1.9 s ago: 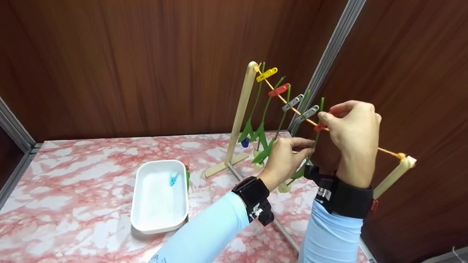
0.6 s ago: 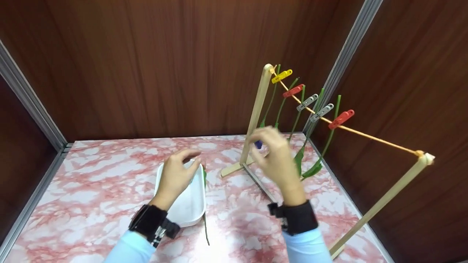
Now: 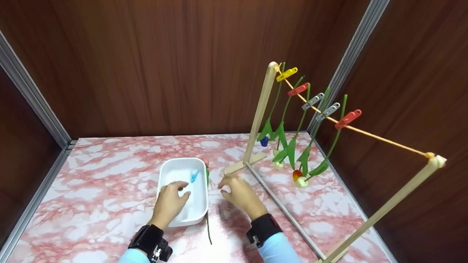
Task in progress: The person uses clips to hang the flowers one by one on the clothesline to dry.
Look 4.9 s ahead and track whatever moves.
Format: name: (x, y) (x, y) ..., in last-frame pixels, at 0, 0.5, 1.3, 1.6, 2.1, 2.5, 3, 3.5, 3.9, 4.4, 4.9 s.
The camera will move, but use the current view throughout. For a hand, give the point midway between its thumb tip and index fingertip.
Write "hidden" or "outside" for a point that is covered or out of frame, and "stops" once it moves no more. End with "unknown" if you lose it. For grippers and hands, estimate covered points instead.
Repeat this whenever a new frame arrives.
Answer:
pink tulip with green stem: (208, 190) (208, 190) (214, 189) (217, 183) (217, 181) (211, 186) (214, 187) stops
left hand: (193, 184) (197, 192) (199, 193) (204, 189) (216, 178) (217, 177) (206, 176) (192, 191) (196, 176) stops
right hand: (224, 187) (212, 205) (218, 197) (220, 184) (220, 173) (210, 172) (213, 175) (218, 205) (219, 207) (217, 202) (219, 201)

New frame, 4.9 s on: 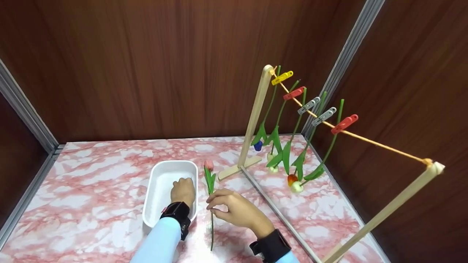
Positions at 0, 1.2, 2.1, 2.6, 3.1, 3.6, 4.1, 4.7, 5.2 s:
pink tulip with green stem: (211, 192) (211, 192) (211, 192) (211, 194) (211, 195) (216, 203) (215, 203) (231, 184) (275, 176)
light blue clothespin: hidden (203, 175) (222, 194) (229, 194) (229, 195) (229, 197) (232, 196) (281, 160) (328, 143)
left hand: (193, 181) (208, 170) (213, 211) (216, 217) (223, 224) (228, 226) (229, 219) (239, 174) (287, 156)
right hand: (213, 207) (215, 174) (225, 180) (231, 180) (233, 182) (232, 184) (235, 182) (290, 151) (339, 132)

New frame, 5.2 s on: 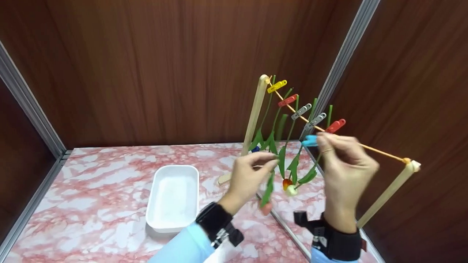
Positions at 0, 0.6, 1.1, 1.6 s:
pink tulip with green stem: (271, 178) (325, 173) (327, 175) (329, 178)
light blue clothespin: (311, 141) (360, 126) (356, 131) (348, 137)
left hand: (281, 157) (335, 160) (339, 163) (342, 163)
right hand: (325, 133) (376, 113) (369, 111) (356, 119)

